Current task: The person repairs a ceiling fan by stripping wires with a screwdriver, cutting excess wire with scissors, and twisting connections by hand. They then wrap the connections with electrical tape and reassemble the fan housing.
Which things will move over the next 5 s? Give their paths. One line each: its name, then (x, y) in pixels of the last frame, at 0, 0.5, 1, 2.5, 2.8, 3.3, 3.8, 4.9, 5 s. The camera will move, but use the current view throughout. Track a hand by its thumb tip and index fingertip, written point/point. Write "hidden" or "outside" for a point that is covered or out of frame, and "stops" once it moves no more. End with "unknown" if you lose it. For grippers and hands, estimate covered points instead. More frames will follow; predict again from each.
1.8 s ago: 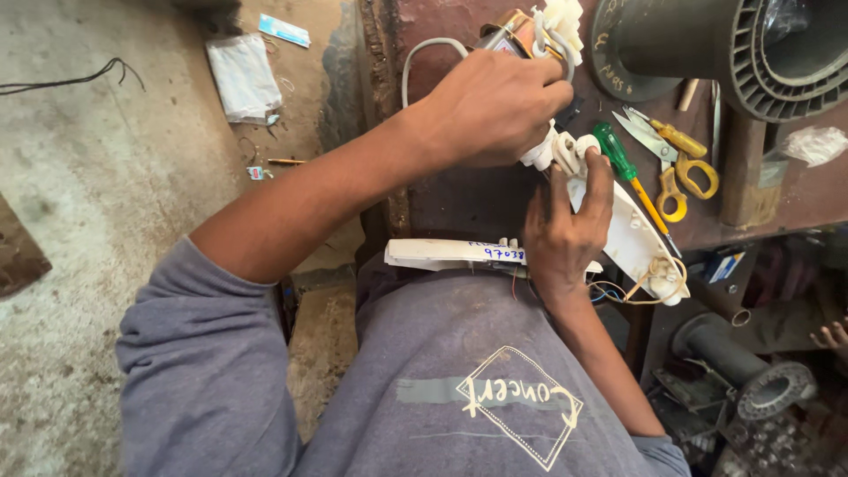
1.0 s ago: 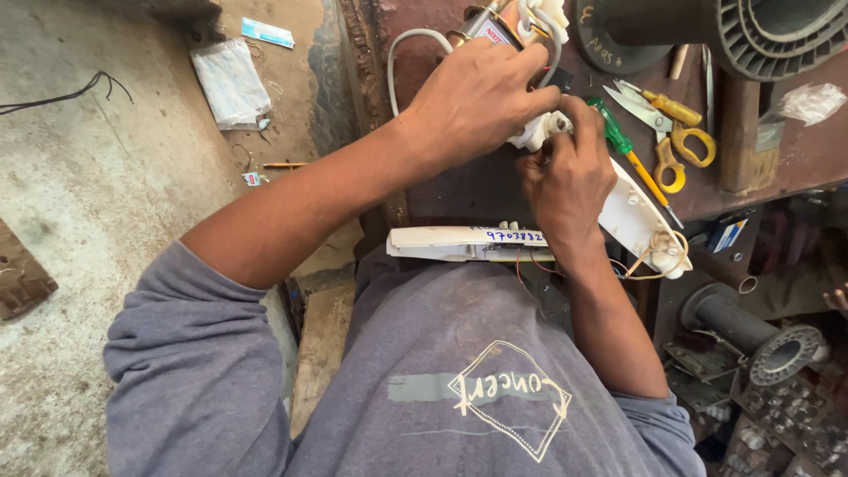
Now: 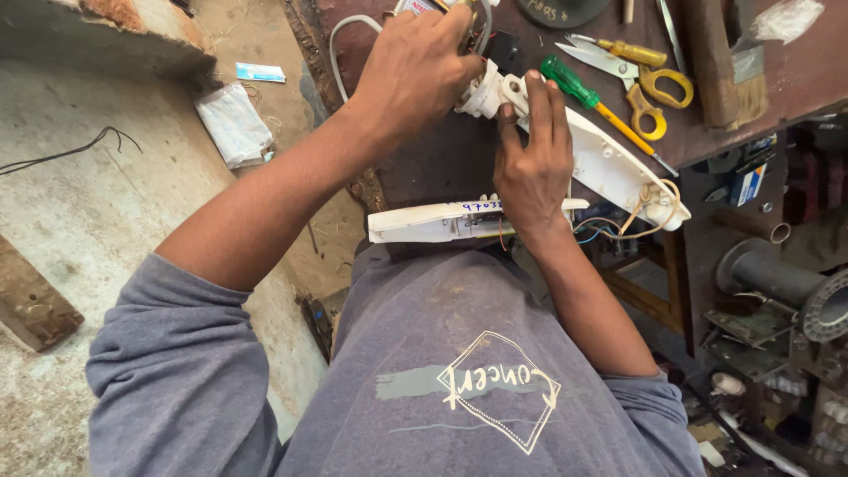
white plastic fan housing with swivel joint: (580, 148) (604, 150) (612, 153) (626, 167) (634, 168) stops
copper and silver fan motor: (427, 11) hidden hidden (493, 45) stops
grey electrical cable: (342, 24) (359, 46) (366, 69) (423, 62) (405, 54) (406, 50) (403, 58) (401, 63) (404, 65)
left hand: (466, 76)/(467, 72) (480, 83)/(478, 75) (485, 89)/(487, 70) (514, 108)/(510, 96) (508, 104)/(503, 92) (510, 104)/(494, 92) (511, 105)/(503, 86) (507, 97)/(501, 89) (509, 104)/(505, 92)
right hand: (510, 128)/(499, 103) (558, 142)/(579, 131) (561, 150)/(580, 144) stops

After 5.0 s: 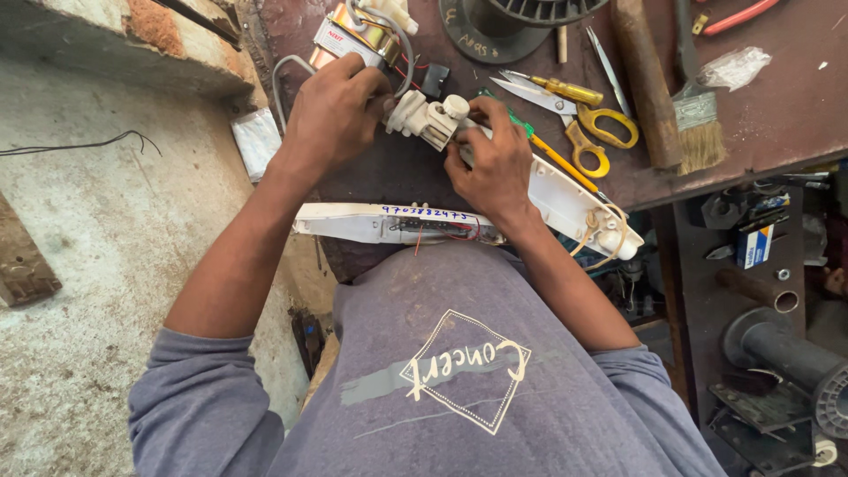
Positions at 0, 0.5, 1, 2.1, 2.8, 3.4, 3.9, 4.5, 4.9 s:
grey electrical cable: (282, 61) (281, 66) (279, 71) (280, 73) (286, 71) (285, 70) (286, 79) (294, 77) (292, 85)
left hand: (390, 103)/(384, 92) (389, 104)/(389, 95) (376, 110)/(378, 99) (377, 107)/(385, 95) (389, 105)/(385, 92) (383, 118)/(383, 83) (355, 107)/(352, 95) (369, 108)/(363, 95) (373, 106)/(370, 94)

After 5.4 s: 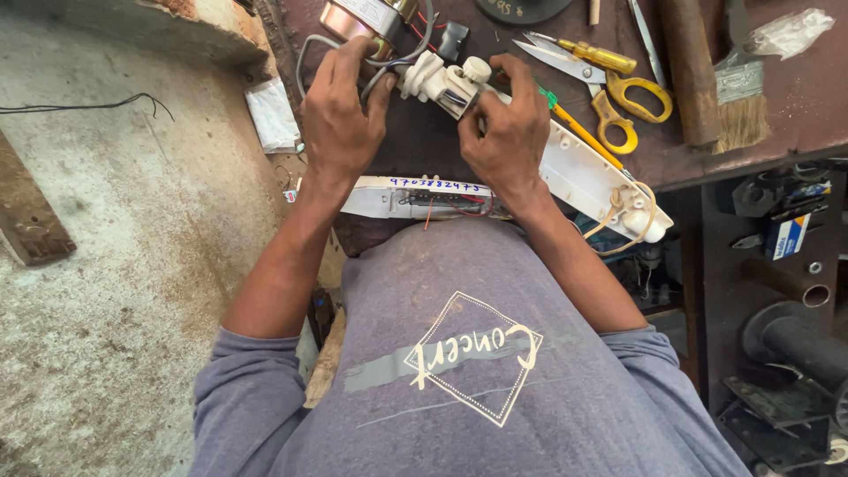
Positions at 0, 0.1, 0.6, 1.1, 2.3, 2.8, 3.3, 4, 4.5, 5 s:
white plastic fan housing with swivel joint: (543, 148) (541, 149) (531, 149) (525, 153) (531, 153) (529, 157) (527, 161) (533, 163) (531, 158) (535, 155)
grey electrical cable: (307, 41) (310, 41) (300, 44) (390, 61) (300, 53) (325, 60) (304, 85) (405, 65) (308, 63) (313, 57)
left hand: (389, 76)/(371, 40) (388, 67)/(366, 33) (367, 108)/(356, 80) (371, 76)/(366, 65) (390, 71)/(385, 54) (370, 82)/(362, 60) (380, 73)/(391, 68) (383, 73)/(389, 60) (381, 68)/(391, 56) (388, 63)/(396, 53)
right hand: (473, 114)/(482, 110) (476, 120)/(483, 113) (493, 132)/(502, 128) (494, 141)/(502, 134) (471, 138)/(481, 129) (484, 146)/(497, 131) (467, 140)/(479, 129) (470, 140)/(479, 123) (467, 127)/(475, 108) (464, 117)/(472, 104)

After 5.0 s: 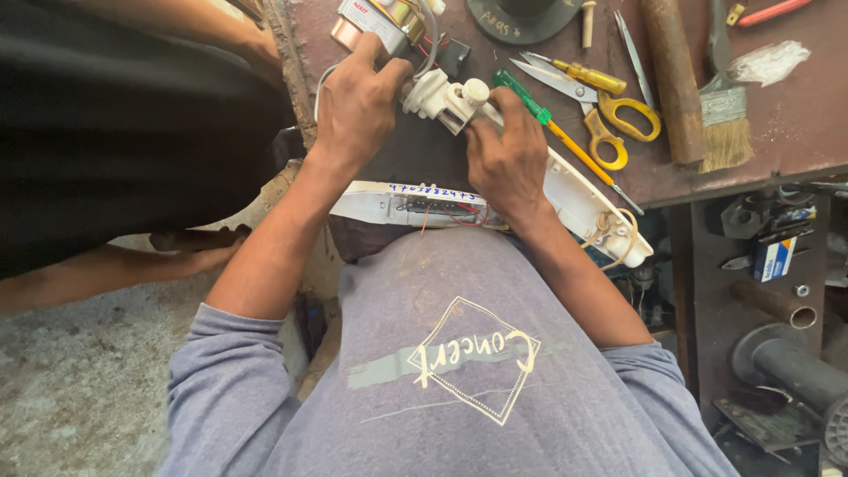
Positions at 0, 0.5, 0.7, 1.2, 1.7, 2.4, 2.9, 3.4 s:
white plastic fan housing with swivel joint: (535, 170) (527, 164) (513, 159) (520, 156) (540, 157) (491, 141) (478, 146) (461, 145)
grey electrical cable: (326, 73) (310, 90) (304, 97) (312, 109) hidden hidden hidden (340, 105)
left hand: (396, 80)/(405, 71) (374, 81)/(378, 80) (394, 79)/(386, 79) (387, 82)/(385, 76) (388, 107)/(393, 90) (340, 142)/(344, 146) unknown
right hand: (468, 132)/(476, 119) (445, 135)/(446, 118) (448, 136)/(455, 121) (451, 135)/(457, 119) (461, 138)/(463, 125) (414, 123)/(428, 117) (422, 145)/(428, 133) (431, 150)/(428, 137)

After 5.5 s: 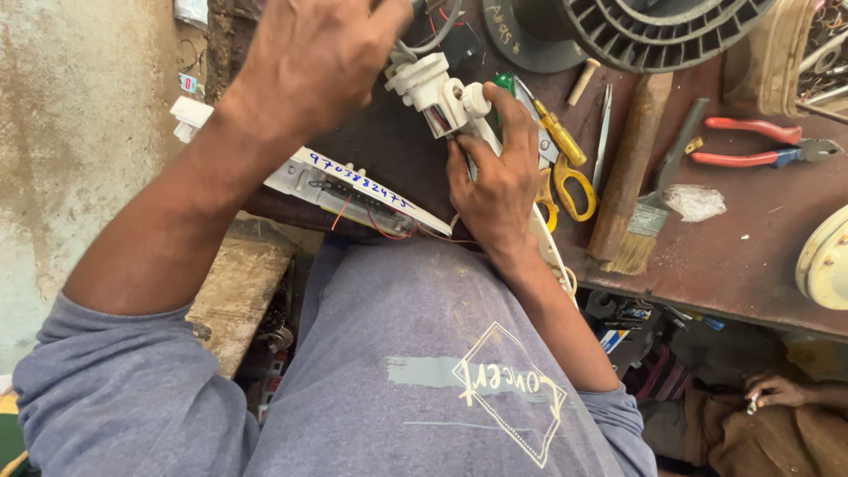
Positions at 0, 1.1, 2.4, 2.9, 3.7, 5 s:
white plastic fan housing with swivel joint: (504, 175) (510, 175) (516, 199) (520, 193) (524, 186) (543, 188)
grey electrical cable: (421, 49) (303, 13) (317, 4) outside outside hidden
left hand: (369, 33)/(391, 12) (416, 67)/(399, 73) (443, 72)/(441, 64) (442, 61)/(453, 48) (451, 93)/(470, 79) (416, 9)/(435, 6)
right hand: (455, 146)/(463, 139) (466, 161)/(481, 154) (471, 161)/(477, 148) (481, 154)/(489, 141) (483, 149)/(496, 147) (515, 132)/(551, 117)

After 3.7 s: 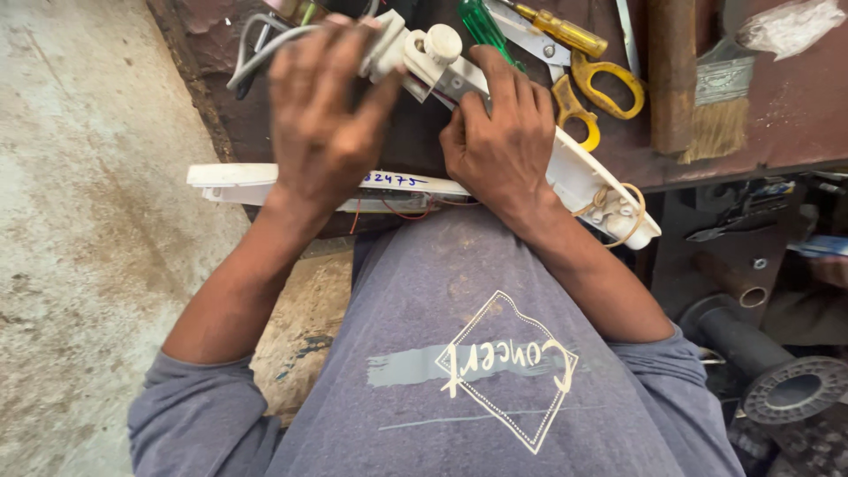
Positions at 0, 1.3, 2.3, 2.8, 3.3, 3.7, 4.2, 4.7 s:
white plastic fan housing with swivel joint: (523, 133) (558, 118) (508, 129) (519, 122) (518, 115) (525, 98) (509, 92) (515, 96)
grey electrical cable: (254, 24) hidden hidden hidden (352, 1) (239, 0) (249, 34) (240, 16)
left hand: (383, 82)/(394, 57) (318, 11)/outside (326, 21)/(322, 14) unknown
right hand: (460, 114)/(472, 105) (485, 78)/(521, 38) (434, 91)/(448, 83) (444, 81)/(456, 78) (451, 87)/(458, 67) (452, 86)/(464, 66) (457, 103)/(456, 79) (466, 109)/(469, 88)

